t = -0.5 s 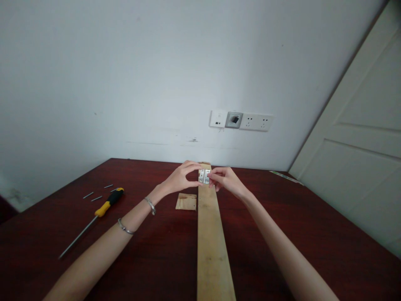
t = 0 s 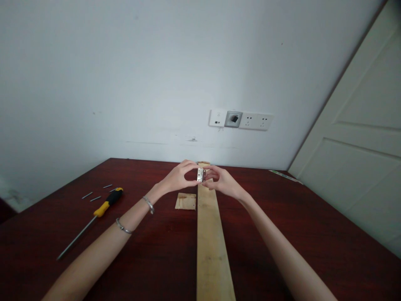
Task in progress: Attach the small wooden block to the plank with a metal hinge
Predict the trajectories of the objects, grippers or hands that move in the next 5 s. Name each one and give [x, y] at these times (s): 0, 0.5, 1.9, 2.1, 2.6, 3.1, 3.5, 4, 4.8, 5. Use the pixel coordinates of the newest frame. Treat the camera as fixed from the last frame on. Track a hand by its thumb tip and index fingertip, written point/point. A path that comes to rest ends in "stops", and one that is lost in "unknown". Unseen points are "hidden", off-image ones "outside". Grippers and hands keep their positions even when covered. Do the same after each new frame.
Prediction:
small metal hinge: [201, 175] [200, 176] [198, 201] stops
left hand: [200, 183]/[202, 170] [199, 183]/[201, 170] [196, 209]/[196, 198] stops
right hand: [203, 185]/[200, 170] [202, 185]/[202, 171] [200, 207]/[198, 198] stops

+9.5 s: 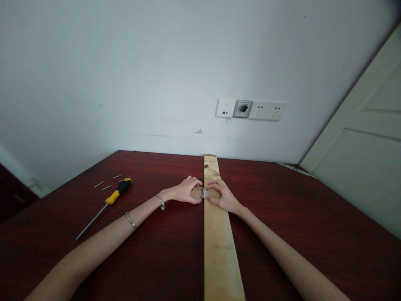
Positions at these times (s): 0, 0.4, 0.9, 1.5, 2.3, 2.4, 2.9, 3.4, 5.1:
left hand: [199, 204]/[202, 188] [199, 204]/[203, 188] [199, 204]/[203, 187] [200, 204]/[203, 187] [200, 204]/[204, 187] [200, 204]/[204, 187] [200, 204]/[204, 185] [200, 196]/[203, 180] [101, 191]/[101, 193]

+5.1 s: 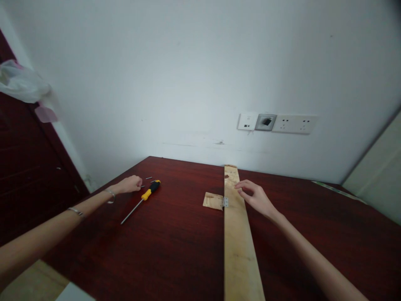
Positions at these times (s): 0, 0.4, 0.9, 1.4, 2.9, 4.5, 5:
silver screw: hidden [161, 173] [224, 180] [228, 188] [227, 198] hidden hidden
left hand: [138, 188]/[138, 189] [157, 176]/[156, 178] [221, 184]/[221, 185] [226, 189]/[226, 190] [221, 183]/[222, 181] [138, 177]/[138, 177] [138, 183]/[134, 183]
right hand: [240, 191]/[235, 191] [239, 190]/[234, 189] [234, 190]/[230, 187] [230, 189]/[228, 188] [227, 196]/[227, 197] [229, 199]/[226, 197] [229, 199]/[227, 198]

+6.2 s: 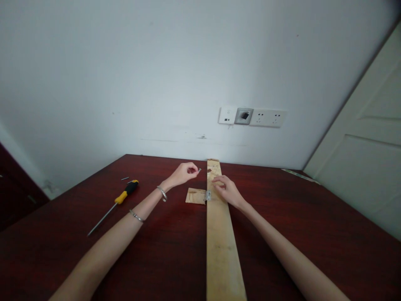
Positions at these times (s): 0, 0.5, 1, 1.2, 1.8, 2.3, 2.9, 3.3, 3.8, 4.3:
silver screw: [199, 171] [209, 173] [210, 177] [211, 179] [213, 184] [211, 186] [205, 191] stops
left hand: [197, 173]/[197, 174] [208, 179]/[208, 180] [210, 180]/[210, 181] [209, 184]/[209, 182] [201, 209]/[202, 191] [202, 206]/[203, 190] stops
right hand: [215, 185]/[211, 183] [214, 176]/[212, 174] [211, 179]/[211, 178] [212, 179]/[212, 179] [213, 183]/[213, 183] [212, 184]/[212, 184] [206, 187]/[206, 188] stops

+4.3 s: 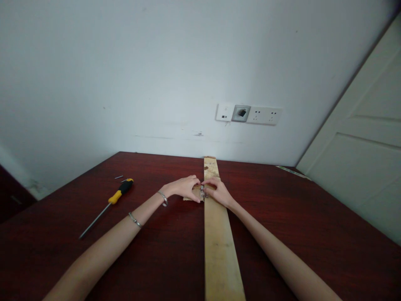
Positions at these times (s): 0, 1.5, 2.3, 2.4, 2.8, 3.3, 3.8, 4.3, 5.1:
silver screw: [119, 176] [119, 176] [119, 176] [119, 176] [118, 177] [120, 175] [176, 162] [208, 174] [210, 179]
left hand: [200, 203]/[200, 188] [199, 201]/[202, 183] [120, 173]/[121, 170] [115, 177]/[115, 175] [113, 180]/[113, 179] [115, 179]/[115, 178] [173, 164]/[174, 165] [207, 177]/[207, 177] [201, 198]/[205, 188]
right hand: [204, 188]/[201, 185] [210, 182]/[207, 182] [210, 184]/[207, 184] [210, 184]/[207, 185] [210, 184]/[207, 185] [211, 184]/[207, 185] [210, 182]/[207, 182] [210, 177]/[209, 177] [210, 178]/[211, 180]

